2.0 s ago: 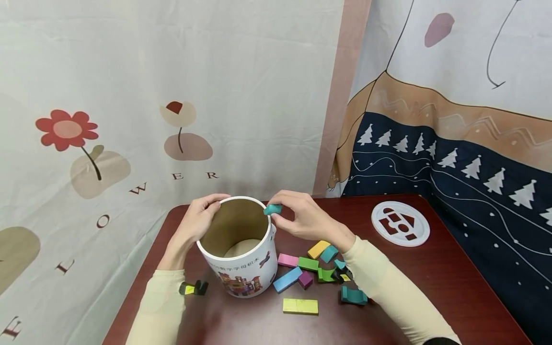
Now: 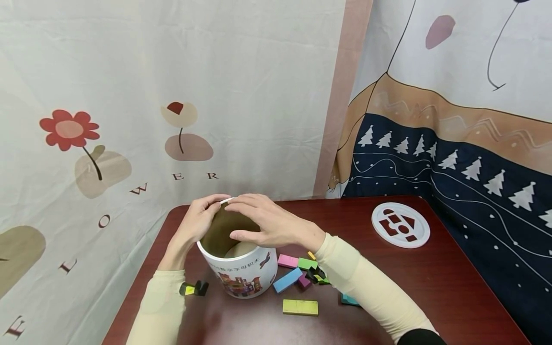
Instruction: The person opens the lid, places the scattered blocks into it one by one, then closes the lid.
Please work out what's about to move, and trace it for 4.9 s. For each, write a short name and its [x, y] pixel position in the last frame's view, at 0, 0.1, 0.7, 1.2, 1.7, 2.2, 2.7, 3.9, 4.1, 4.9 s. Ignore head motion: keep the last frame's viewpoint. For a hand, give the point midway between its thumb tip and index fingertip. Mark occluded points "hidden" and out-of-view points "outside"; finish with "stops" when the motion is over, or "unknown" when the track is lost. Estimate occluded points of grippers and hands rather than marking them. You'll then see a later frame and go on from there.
right hand: [221, 223] [220, 223] [226, 220] [247, 222] [286, 228] [323, 244] [346, 255] [359, 297] [360, 299] [364, 299]

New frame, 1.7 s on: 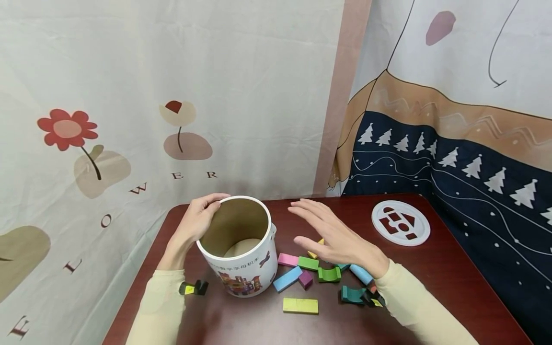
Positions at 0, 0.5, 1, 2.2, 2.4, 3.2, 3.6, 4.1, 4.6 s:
short orange cylinder block: [373, 287] [373, 287] [373, 287] [373, 287] [375, 293] [377, 294] [377, 279] [361, 261] [340, 247]
right hand: [285, 227] [323, 243] [346, 254] [359, 296] [360, 297] [364, 298] [363, 282] [348, 265] [328, 251]

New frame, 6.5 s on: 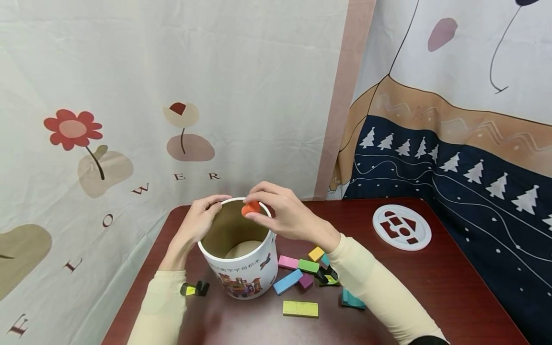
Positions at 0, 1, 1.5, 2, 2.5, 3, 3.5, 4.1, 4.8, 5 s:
short orange cylinder block: [251, 209] [242, 220] [242, 254] stops
right hand: [238, 212] [227, 225] [224, 223] [220, 222] [222, 220] [255, 222] [297, 231] [338, 246] [350, 271] [350, 272]

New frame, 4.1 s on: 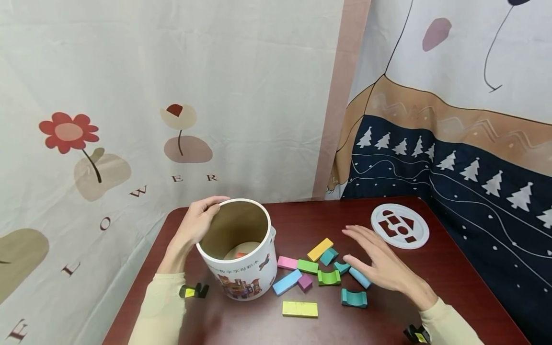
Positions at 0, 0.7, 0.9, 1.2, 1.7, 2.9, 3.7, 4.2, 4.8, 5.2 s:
light blue cylinder block: [360, 277] [360, 277] [360, 277] [360, 277] [361, 275] [363, 266] [330, 227] [301, 214] [273, 209] [252, 210]
right hand: [337, 246] [348, 270] [349, 272] [350, 278] [352, 278] [354, 269] [322, 233] [294, 220] [265, 215] [244, 215]

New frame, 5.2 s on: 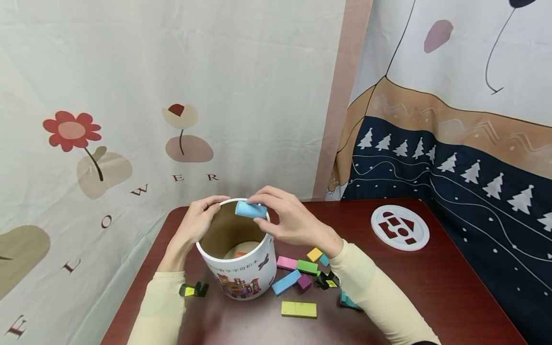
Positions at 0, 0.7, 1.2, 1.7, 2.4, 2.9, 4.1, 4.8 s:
light blue cylinder block: [251, 210] [237, 217] hidden hidden hidden hidden hidden hidden
right hand: [243, 214] [228, 220] [227, 224] [224, 223] [228, 222] [256, 227] [327, 252] [335, 268]

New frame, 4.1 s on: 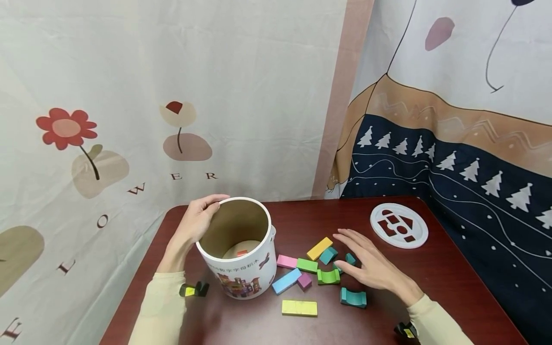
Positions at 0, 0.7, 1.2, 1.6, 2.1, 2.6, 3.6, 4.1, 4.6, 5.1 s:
teal arch block: [347, 262] [347, 262] [346, 266] [349, 267] [351, 266] [345, 248] [304, 220] [279, 213] [253, 215] [241, 219]
right hand: [327, 251] [335, 267] [337, 270] [340, 271] [343, 269] [337, 252] [296, 225] [271, 219] [247, 218] [233, 221]

